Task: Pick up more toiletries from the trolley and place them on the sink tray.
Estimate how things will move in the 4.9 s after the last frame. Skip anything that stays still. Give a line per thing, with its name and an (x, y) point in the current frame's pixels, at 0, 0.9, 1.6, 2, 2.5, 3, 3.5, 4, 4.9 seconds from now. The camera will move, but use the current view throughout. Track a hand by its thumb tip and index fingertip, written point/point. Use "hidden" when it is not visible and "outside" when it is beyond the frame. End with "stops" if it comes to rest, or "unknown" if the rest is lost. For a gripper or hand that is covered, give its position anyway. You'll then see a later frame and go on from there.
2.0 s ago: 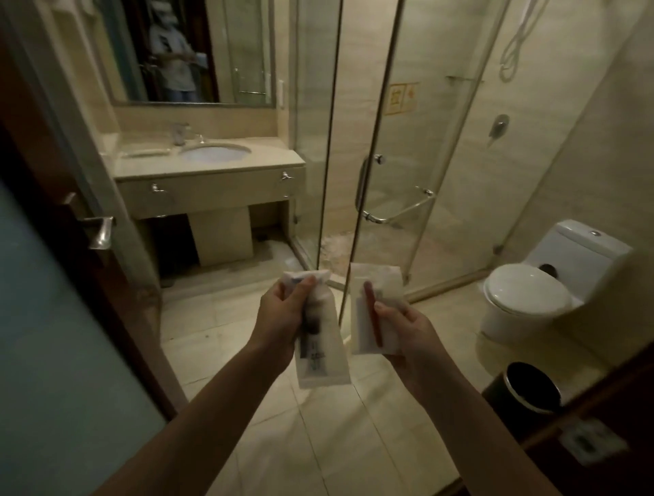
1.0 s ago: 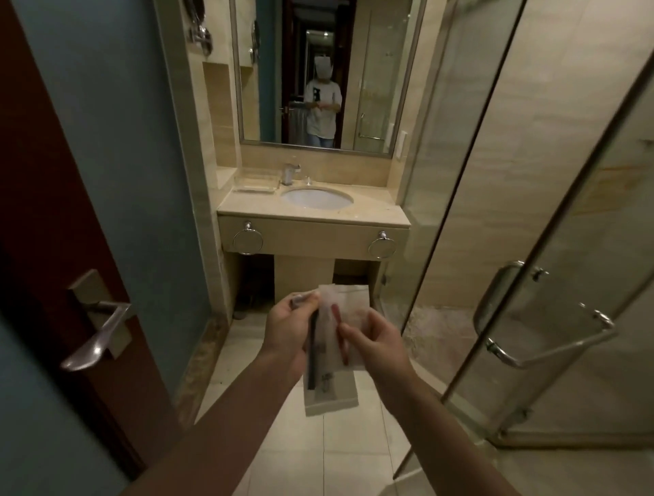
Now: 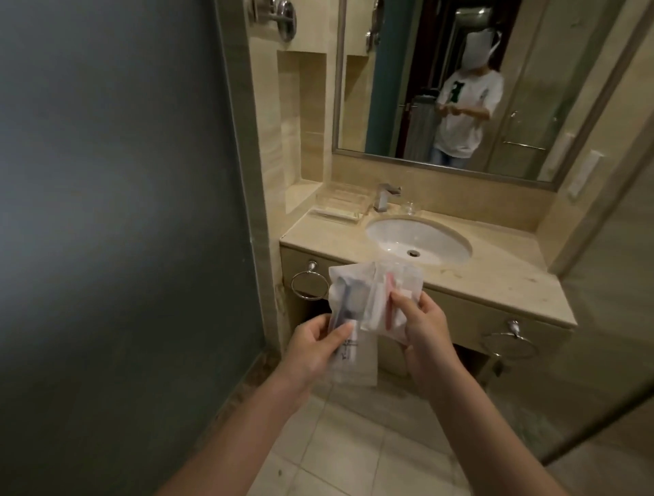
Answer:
clear razor kit packet: (352, 322) (313, 200) (324, 197) (325, 204) (324, 206) (325, 206) (326, 207) (323, 207) (325, 200)
white vanity packet with red nail file: (395, 300) (357, 191) (352, 193) (345, 203) (340, 207) (336, 211) stops
left hand: (352, 325)/(355, 319) (311, 193)/(314, 197) (322, 191)/(318, 191) (322, 201)/(324, 198) (322, 208)/(323, 203) (323, 208)/(322, 201) (325, 210)/(324, 201) (323, 215)/(322, 217) (328, 203)/(327, 198)
right hand: (390, 288)/(387, 283) (358, 192)/(355, 191) (354, 193)/(363, 184) (348, 204)/(346, 197) (345, 208)/(341, 202) (340, 210)/(337, 206) stops

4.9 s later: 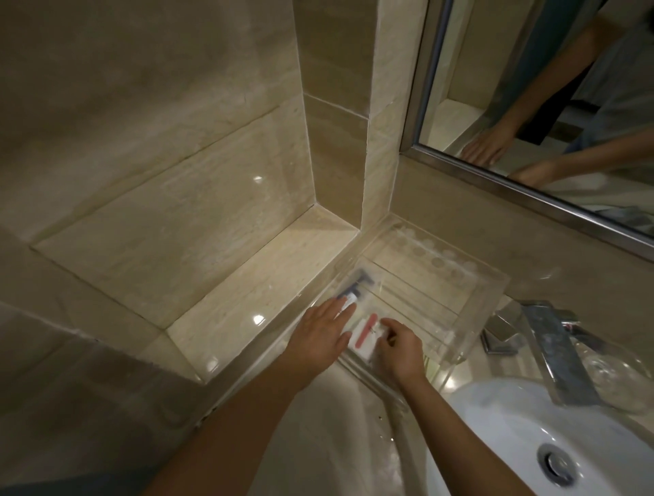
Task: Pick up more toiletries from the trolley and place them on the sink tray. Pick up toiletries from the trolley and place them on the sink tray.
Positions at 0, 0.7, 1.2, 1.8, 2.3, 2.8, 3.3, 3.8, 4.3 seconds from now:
left hand: (349, 326)/(354, 297) (343, 354)/(346, 329) (222, 493)/(235, 482) outside unknown
right hand: (385, 335)/(380, 318) (382, 342)/(375, 328) (276, 441)/(268, 437) outside unknown

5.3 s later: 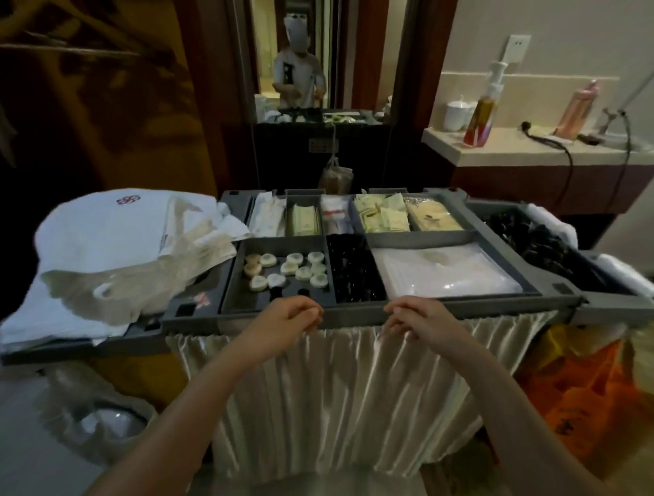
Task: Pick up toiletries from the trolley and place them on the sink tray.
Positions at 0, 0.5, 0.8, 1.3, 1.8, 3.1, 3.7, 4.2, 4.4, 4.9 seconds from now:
pale yellow striped sachet: hidden hidden hidden hidden hidden (326, 202) (334, 190) (303, 204) (286, 226) (167, 359)
pale yellow striped sachet: hidden hidden hidden hidden hidden (370, 220) (369, 200) (332, 194) (313, 206) (204, 306)
left hand: (316, 308)/(327, 313) (358, 235)/(367, 236) (358, 214)/(363, 216) (353, 216)/(355, 218) (354, 216)/(356, 220) (327, 198)/(325, 200) (333, 186)/(335, 187) (300, 201)/(301, 200) (282, 223)/(282, 218) (162, 357)/(162, 354)
right hand: (396, 309)/(385, 314) (413, 239)/(404, 240) (400, 216)/(394, 217) (369, 218)/(368, 219) (368, 222)/(376, 223) (350, 227)/(356, 226) (365, 195)/(364, 192) (326, 185)/(320, 185) (307, 200)/(302, 199) (189, 301)/(172, 305)

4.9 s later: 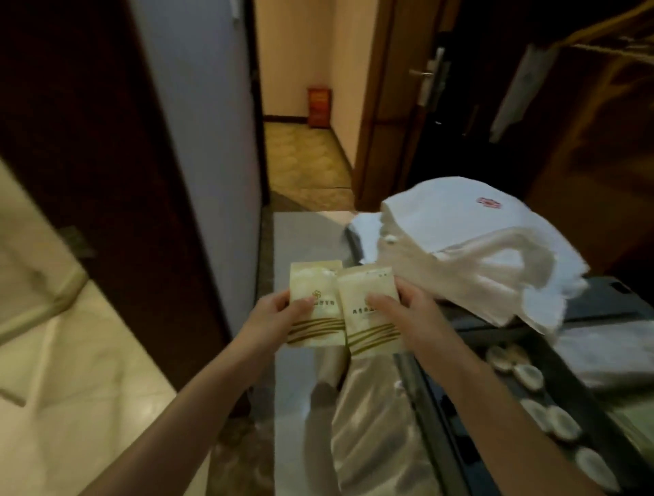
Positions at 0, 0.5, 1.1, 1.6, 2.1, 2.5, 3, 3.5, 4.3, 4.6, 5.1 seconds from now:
pale yellow striped sachet: (316, 304) outside outside outside hidden hidden hidden hidden hidden hidden hidden
pale yellow striped sachet: (371, 311) outside outside outside outside outside hidden hidden hidden hidden hidden
left hand: (314, 298)/(322, 299) (17, 303)/(34, 296) outside outside outside outside unknown
right hand: (367, 294)/(360, 284) (73, 276)/(65, 273) outside outside outside outside outside unknown

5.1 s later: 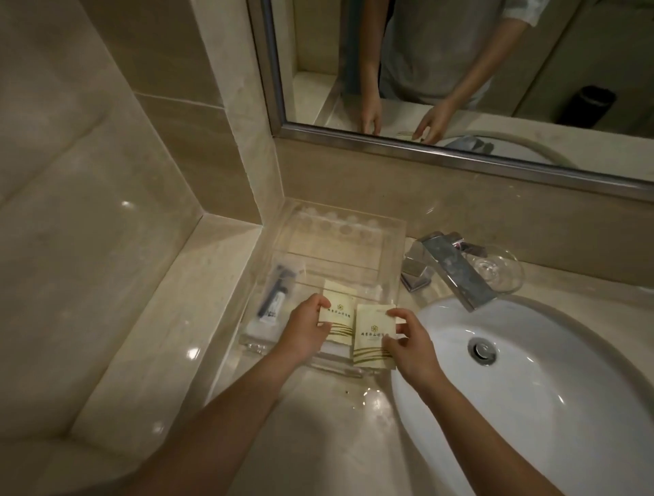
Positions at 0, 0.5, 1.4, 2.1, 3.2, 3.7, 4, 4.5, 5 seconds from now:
pale yellow striped sachet: (338, 313) (335, 309) (335, 306) (345, 253) stops
pale yellow striped sachet: (374, 334) (361, 330) (363, 309) (371, 255) stops
clear acrylic tray drawer: (319, 319) (319, 319) (319, 319) (317, 314) (323, 291) (331, 258) (332, 256) (338, 262) (338, 262)
left hand: (325, 323)/(329, 308) (326, 324)/(327, 298) (329, 323)/(335, 292) (288, 351)/(282, 355) (304, 327)/(296, 326) (308, 294)/(302, 293) (306, 300)/(308, 294) (309, 371)/(313, 365) outside
right hand: (386, 338)/(386, 315) (367, 360)/(375, 325) (362, 358)/(364, 317) (333, 374)/(339, 358) (352, 339)/(347, 322) (364, 311)/(359, 279) (365, 315)/(359, 281) (337, 331)/(334, 310) outside

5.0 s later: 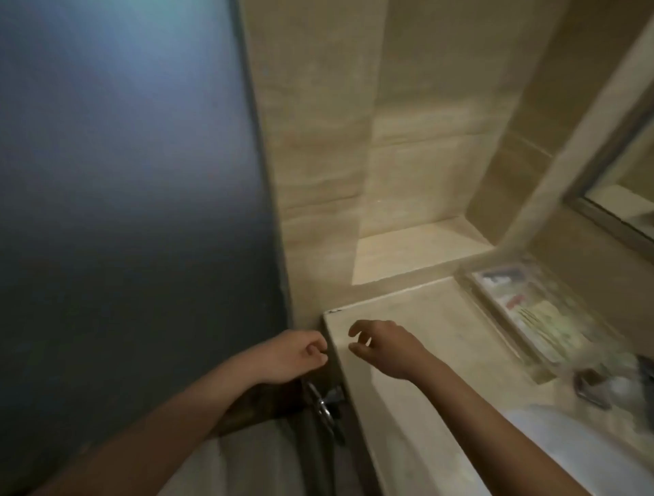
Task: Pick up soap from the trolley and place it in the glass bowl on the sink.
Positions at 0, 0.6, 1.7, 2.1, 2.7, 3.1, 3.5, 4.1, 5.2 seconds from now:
left hand: (328, 356)/(328, 354) outside unknown
right hand: (347, 340)/(347, 330) outside unknown

